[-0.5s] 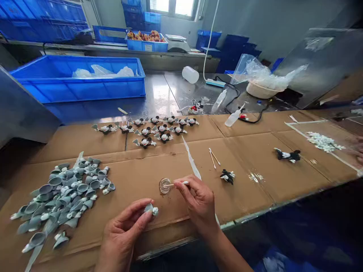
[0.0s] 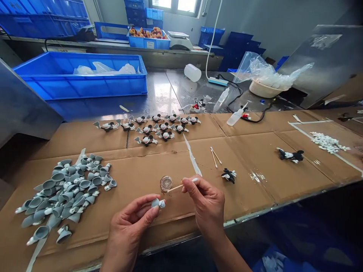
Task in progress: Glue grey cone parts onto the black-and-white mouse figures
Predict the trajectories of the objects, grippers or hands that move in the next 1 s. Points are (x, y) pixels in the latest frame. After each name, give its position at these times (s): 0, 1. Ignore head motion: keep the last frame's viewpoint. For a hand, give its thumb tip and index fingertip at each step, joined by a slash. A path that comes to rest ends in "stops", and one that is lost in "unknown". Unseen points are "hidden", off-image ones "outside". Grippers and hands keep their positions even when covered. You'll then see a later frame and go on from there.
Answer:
wooden cotton swab: (182, 186) (179, 201)
right hand: (184, 178)/(184, 195) (180, 193)/(181, 210)

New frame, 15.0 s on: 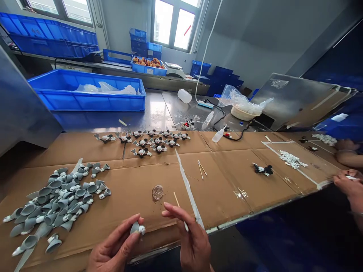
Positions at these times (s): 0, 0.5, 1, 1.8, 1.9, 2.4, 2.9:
wooden cotton swab: (181, 212) (170, 191) (167, 190) (173, 194) (173, 199) (169, 212) (168, 213)
right hand: (178, 222)/(169, 210) (173, 190)/(169, 192) (168, 189)/(163, 190) (174, 187)/(173, 198) (175, 192)/(175, 205) (172, 205)/(174, 220) (169, 205)/(170, 219)

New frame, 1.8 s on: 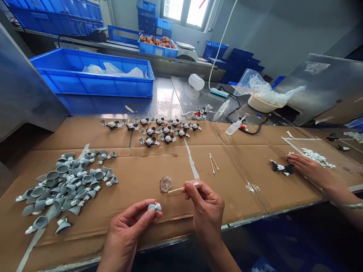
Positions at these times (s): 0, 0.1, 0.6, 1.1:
grey cone part with white tip: (154, 208) (155, 209) (156, 215) (156, 217)
wooden cotton swab: (183, 188) (184, 195) (181, 210) (179, 211)
left hand: (157, 208)/(154, 201) (157, 209)/(154, 202) (158, 215)/(155, 206) (159, 217)/(156, 209)
right hand: (185, 181)/(184, 193) (186, 187)/(186, 201) (184, 202)/(186, 220) (181, 202)/(182, 218)

